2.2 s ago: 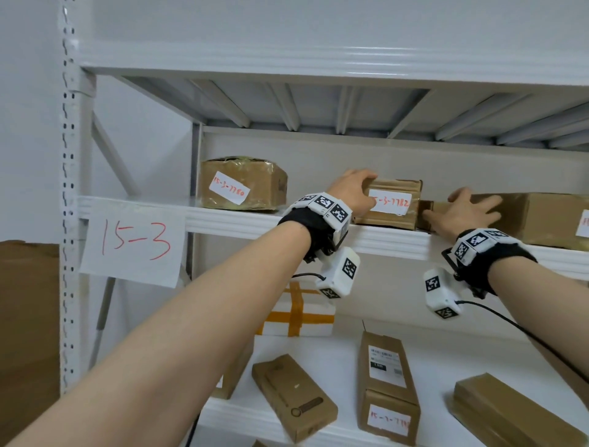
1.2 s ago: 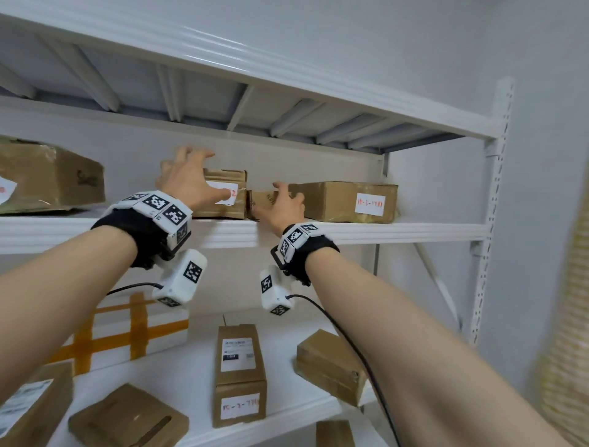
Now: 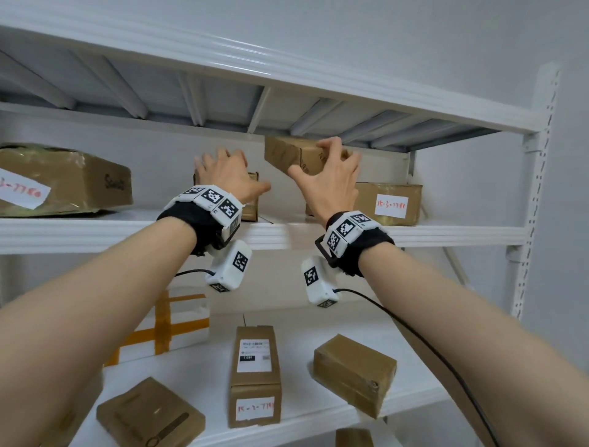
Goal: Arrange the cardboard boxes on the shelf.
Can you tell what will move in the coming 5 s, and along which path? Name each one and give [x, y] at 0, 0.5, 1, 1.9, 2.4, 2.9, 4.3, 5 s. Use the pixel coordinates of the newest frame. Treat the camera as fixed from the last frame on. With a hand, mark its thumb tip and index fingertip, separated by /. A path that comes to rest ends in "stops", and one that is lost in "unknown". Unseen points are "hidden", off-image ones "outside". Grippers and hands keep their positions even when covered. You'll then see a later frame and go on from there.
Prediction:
small cardboard box labeled 15-3-7782: [230, 195] [248, 201] [248, 201] [248, 201] [248, 201] [248, 201] [213, 196] [269, 197]
low cardboard box with printed characters: [302, 156] [406, 167] [415, 169] [411, 167] [394, 210] [379, 211] stops
wide cardboard box labeled 15-3-7781: [382, 204] [382, 204] [369, 203] [369, 193] [325, 155] [281, 135] [177, 141] [183, 156]
left hand: [268, 185]/[244, 168] [349, 190]/[327, 169] [353, 207]/[334, 177] [336, 154]/[313, 169] [284, 96]/[269, 116] [232, 71]/[223, 90] [104, 77]/[105, 104] [110, 106]/[109, 127]
right hand: [293, 167]/[318, 149] [407, 173]/[431, 159] [420, 170]/[462, 170] [433, 168]/[452, 185] [381, 211]/[425, 199] [309, 191]/[332, 174] [200, 189]/[240, 165] [244, 197]/[282, 181]

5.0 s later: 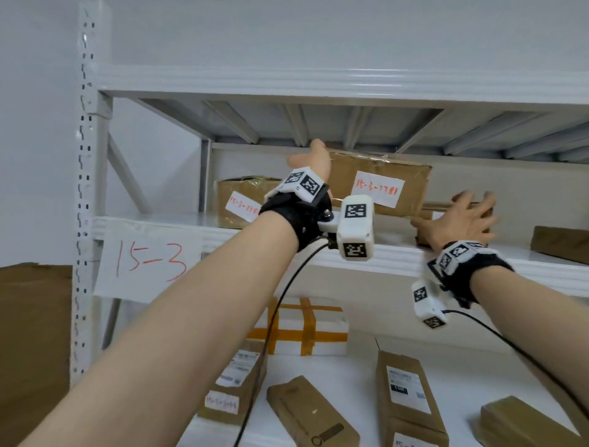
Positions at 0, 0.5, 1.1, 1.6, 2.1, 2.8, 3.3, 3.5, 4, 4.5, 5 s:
small cardboard box labeled 15-3-7782: [446, 224] [468, 225] [470, 226] [454, 225] [454, 225] [454, 225] [454, 225] [454, 225] hidden hidden hidden
low cardboard box with printed characters: [563, 243] [563, 243] [563, 243] [563, 243] [581, 245] outside outside outside hidden hidden hidden
wide cardboard box labeled 15-3-7781: [373, 184] [372, 216] [371, 218] [369, 217] [370, 226] [370, 226] [370, 226] hidden hidden hidden hidden
plain brown taped box: [525, 426] [525, 426] [525, 426] [525, 426] [525, 426] [525, 426] outside outside [559, 430] stops
flat cardboard box with a watch drawing: [311, 415] [311, 415] [311, 415] [311, 415] [311, 415] [311, 415] [311, 415] [311, 415] [311, 415] [333, 431] [324, 421]
left hand: [323, 145]/[312, 161] [323, 177]/[319, 196] [381, 202]/[352, 190] [375, 193]/[354, 185] [397, 182]/[389, 184] [438, 284]/[437, 278] [445, 393]/[436, 388] [431, 400]/[411, 382] [409, 384]/[403, 384] [331, 388]/[311, 389] [329, 428]/[311, 425]
right hand: [412, 221]/[458, 206] [438, 226]/[478, 208] [437, 230]/[519, 197] [588, 215]/outside outside outside outside/[572, 444] outside [531, 413]/[586, 422] [401, 398]/[418, 415] [401, 400]/[416, 424]

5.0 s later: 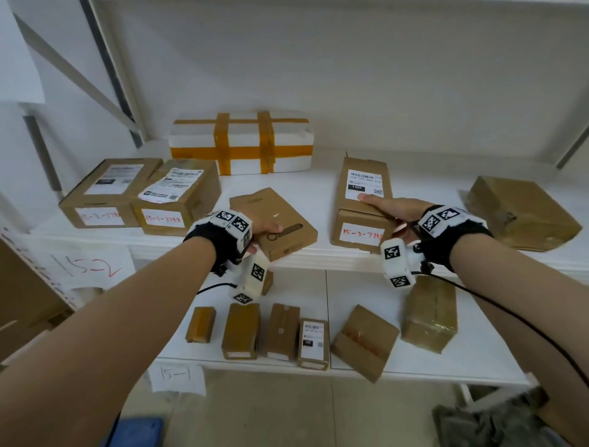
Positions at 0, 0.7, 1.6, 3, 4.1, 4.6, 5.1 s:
long cardboard box with shipping label and handwritten label: [363, 203] [400, 201] [351, 157] [302, 195] [332, 198] stops
flat cardboard box with a watch drawing: [273, 223] [336, 205] [295, 216] [295, 216] [295, 216] [295, 216] [370, 211]
cardboard box with peeling shipping label, marked 7788: [178, 195] [178, 195] [185, 194] [252, 195] [256, 195] [258, 195] [250, 197]
broad cardboard box with shipping label and handwritten label: [110, 192] [110, 192] [110, 192] [110, 192] [121, 191] [176, 192] [166, 190]
left hand: [282, 230]/[265, 229] [353, 224]/[321, 204] [204, 172]/[186, 166] [259, 197]/[250, 178] [129, 183]/[115, 176] [178, 180]/[165, 182] [237, 161]/[231, 157]
right hand: [358, 198]/[371, 218] [410, 191]/[444, 197] [335, 170]/[376, 157] [299, 186]/[312, 183] [236, 204]/[246, 181] [253, 211]/[247, 180] [402, 210]/[398, 196]

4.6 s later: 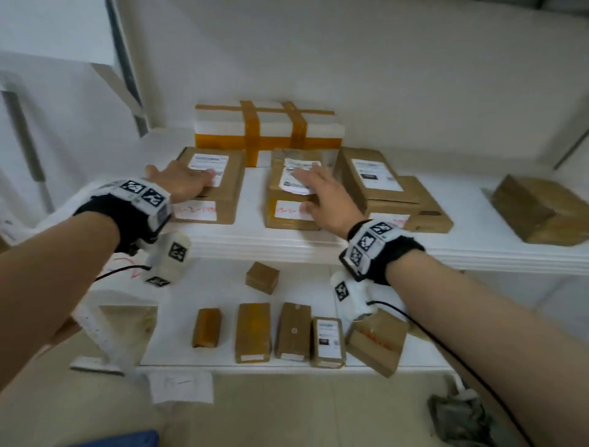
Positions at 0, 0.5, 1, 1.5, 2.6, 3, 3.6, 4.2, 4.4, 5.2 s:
flat cardboard box with a watch drawing: [424, 206] [443, 204] [449, 203] [449, 217] hidden hidden hidden hidden hidden hidden
broad cardboard box with shipping label and handwritten label: [206, 183] [191, 180] [191, 180] [191, 180] hidden hidden hidden hidden hidden hidden
medium box with yellow tape and white label: [253, 332] [253, 332] [253, 332] hidden [251, 313] stops
small box with 15H barcode label: [328, 341] [328, 341] [328, 341] [328, 341] [333, 323] stops
square cardboard box with red-printed tape: [377, 342] [377, 342] [377, 342] [377, 342] [377, 342] [377, 342] [383, 333] [390, 324] stops
left hand: [215, 170]/[194, 171] [290, 149]/[275, 145] [348, 177]/[328, 173] [344, 291]/[343, 299] [277, 359]/[267, 325] [310, 367]/[304, 333] [337, 361]/[331, 339] [333, 358]/[327, 338] [332, 356]/[324, 332] [240, 347]/[226, 337]
right hand: [304, 204]/[297, 171] [460, 204]/[452, 191] [466, 233]/[462, 211] [422, 310]/[431, 310] [324, 358]/[327, 334] [351, 358]/[356, 343] [395, 353]/[396, 365] [416, 348]/[420, 350] [402, 343]/[400, 343] [298, 339]/[299, 334]

